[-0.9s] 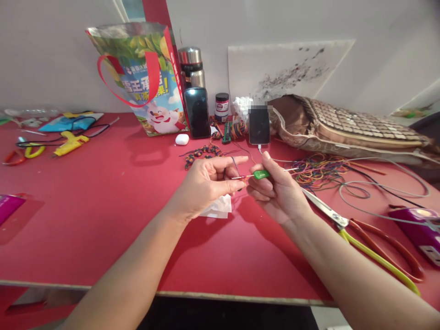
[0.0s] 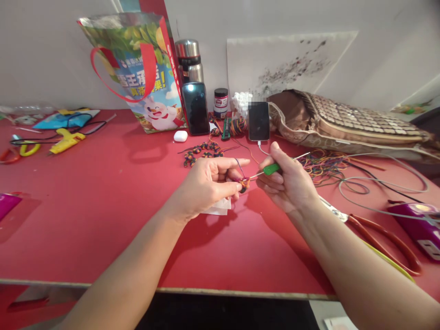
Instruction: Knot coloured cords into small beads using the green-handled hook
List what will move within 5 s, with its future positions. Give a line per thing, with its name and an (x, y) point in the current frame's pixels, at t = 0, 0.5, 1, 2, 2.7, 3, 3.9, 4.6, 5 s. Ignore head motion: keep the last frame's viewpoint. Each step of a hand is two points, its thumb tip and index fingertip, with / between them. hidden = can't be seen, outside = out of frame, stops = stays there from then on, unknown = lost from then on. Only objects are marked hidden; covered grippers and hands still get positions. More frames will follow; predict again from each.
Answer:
green-handled hook: (274, 168) (280, 166) (278, 176) (256, 190) (262, 191) (272, 185) (281, 164) (275, 168) (265, 166)
multicoloured cord with knotted bead: (243, 185) (240, 183) (237, 180) (226, 163) (227, 164) (228, 166) (238, 173) (240, 171) (234, 163)
left hand: (250, 191)/(254, 173) (247, 187)/(250, 165) (242, 180)/(241, 162) (228, 162)/(228, 151) (227, 164)/(232, 146) (227, 167)/(239, 163) (241, 174)/(252, 153) (245, 169)/(244, 148) (239, 163)/(236, 142)
right hand: (270, 138)/(262, 168) (277, 134)/(264, 168) (270, 149)/(251, 176) (237, 181)/(224, 163) (241, 180)/(229, 170) (249, 175)/(235, 175) (269, 153)/(263, 164) (268, 159)/(255, 160) (264, 154)/(250, 154)

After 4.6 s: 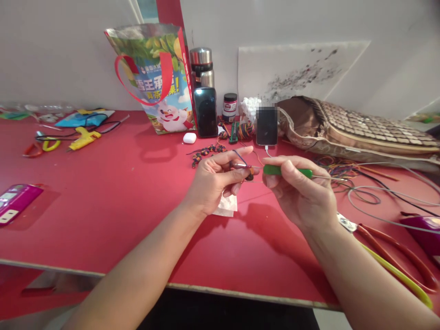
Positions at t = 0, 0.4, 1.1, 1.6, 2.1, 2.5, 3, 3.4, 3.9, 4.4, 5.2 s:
green-handled hook: (285, 171) (275, 169) (279, 169) (282, 169) (277, 170) (274, 168) (271, 172) (268, 176) (271, 172) (276, 172) (291, 171)
multicoloured cord with knotted bead: (249, 173) (243, 165) (247, 170) (252, 169) (250, 169) (249, 165) (248, 168) (247, 169) (246, 168) (243, 166) (241, 166)
left hand: (254, 171)/(254, 151) (249, 165)/(247, 145) (252, 167)/(249, 146) (259, 168)/(252, 140) (259, 170)/(251, 141) (252, 164)/(246, 144) (258, 166)/(241, 137) (257, 166)/(248, 141) (249, 165)/(243, 141) stops
right hand: (278, 162)/(265, 163) (274, 158)/(259, 157) (281, 155)/(260, 160) (282, 161)/(263, 157) (276, 163)/(258, 160) (274, 159)/(259, 155) (271, 161)/(253, 160) (267, 172)/(253, 158) (273, 167)/(254, 159) (275, 165)/(259, 158) (289, 162)/(275, 157)

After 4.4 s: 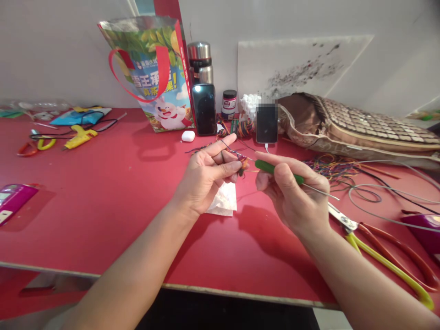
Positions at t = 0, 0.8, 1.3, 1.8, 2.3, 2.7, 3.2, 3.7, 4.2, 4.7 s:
green-handled hook: (276, 171) (293, 170) (298, 170) (281, 165) (274, 165) (272, 172) (277, 165) (275, 164) (257, 165) (279, 180)
multicoloured cord with knotted bead: (243, 165) (241, 165) (240, 170) (247, 165) (242, 164) (248, 172) (252, 165) (249, 162) (239, 164) (246, 173)
left hand: (248, 162)/(241, 137) (247, 161)/(242, 137) (248, 166)/(249, 142) (256, 162)/(249, 138) (252, 158)/(238, 131) (261, 167)/(248, 134) (261, 166)/(246, 132) (261, 168)/(245, 139) (249, 166)/(236, 146) (263, 181)/(248, 150)
right hand: (276, 164)/(259, 156) (291, 161)/(275, 156) (297, 158)/(277, 160) (291, 149)/(272, 152) (278, 153)/(261, 153) (275, 160)/(254, 160) (280, 155)/(260, 151) (277, 153)/(254, 154) (258, 163)/(245, 154) (254, 167)/(245, 162)

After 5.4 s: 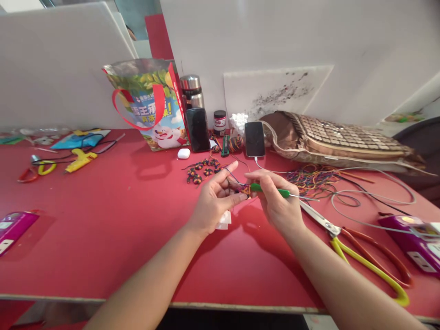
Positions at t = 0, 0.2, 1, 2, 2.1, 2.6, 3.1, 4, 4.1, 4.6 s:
green-handled hook: (270, 190) (270, 189) (265, 196) (259, 187) (259, 189) (256, 182) (264, 188) (279, 186) stops
multicoloured cord with knotted bead: (246, 190) (246, 188) (242, 183) (238, 183) (237, 184) (241, 182) (249, 194) stops
left hand: (250, 193)/(240, 162) (249, 193)/(241, 163) (243, 183)/(232, 159) (244, 183)/(225, 151) (247, 184)/(225, 151) (243, 184)/(230, 153) (254, 195)/(243, 158) (254, 202)/(251, 163) (255, 201)/(251, 163) (254, 198)/(252, 167)
right hand: (259, 175)/(246, 176) (257, 177)/(245, 177) (253, 185)/(241, 176) (255, 180)/(243, 180) (252, 182)/(242, 180) (261, 172)/(243, 176) (262, 162)/(254, 188) (273, 160)/(265, 187) (273, 159)/(265, 186) (279, 157)/(267, 186)

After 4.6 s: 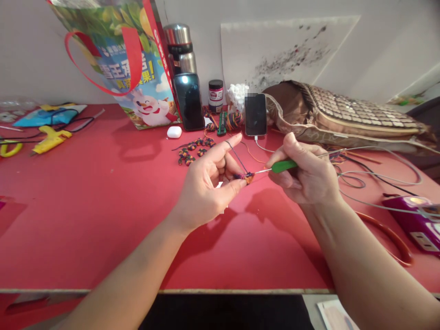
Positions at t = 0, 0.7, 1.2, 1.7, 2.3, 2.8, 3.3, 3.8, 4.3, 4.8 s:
green-handled hook: (287, 165) (285, 170) (279, 172) (276, 168) (257, 189) (277, 186) (291, 166) (287, 167) (273, 164) (266, 168)
multicoloured cord with knotted bead: (247, 178) (238, 172) (237, 167) (235, 165) (233, 162) (231, 163) (236, 178) (244, 180) (239, 166) (240, 166)
left hand: (255, 180)/(253, 142) (245, 174)/(230, 139) (243, 164)/(225, 137) (241, 161)/(225, 132) (239, 156)/(223, 128) (236, 162)/(233, 119) (239, 177)/(252, 145) (252, 177)/(252, 139) (245, 163)/(240, 140) (247, 163)/(235, 141)
right hand: (291, 126)/(271, 166) (279, 139)/(262, 173) (280, 144)/(253, 168) (280, 142)/(254, 162) (238, 183)/(230, 164) (253, 174)/(243, 179) (266, 153)/(265, 169) (273, 154)/(265, 170) (264, 152)/(252, 157) (259, 154)/(246, 159)

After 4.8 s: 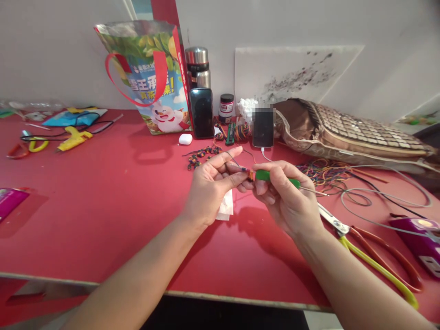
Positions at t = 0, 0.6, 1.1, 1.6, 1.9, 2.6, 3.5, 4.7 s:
green-handled hook: (275, 179) (270, 185) (272, 180) (276, 179) (280, 180) (296, 181) (273, 175) (271, 173)
multicoloured cord with knotted bead: (250, 175) (249, 173) (247, 176) (243, 174) (242, 174) (240, 186) (247, 171) (248, 168)
left hand: (258, 173)/(247, 151) (260, 174)/(247, 150) (252, 174)/(246, 151) (248, 173)/(243, 149) (245, 174)/(243, 148) (241, 186)/(256, 160) (256, 168)/(245, 148) (252, 169)/(229, 134)
right hand: (270, 166)/(256, 169) (259, 173)/(251, 170) (270, 167)/(254, 168) (273, 165)/(257, 168) (276, 164)/(261, 169) (282, 163)/(273, 176) (269, 162)/(256, 165) (269, 163)/(257, 159)

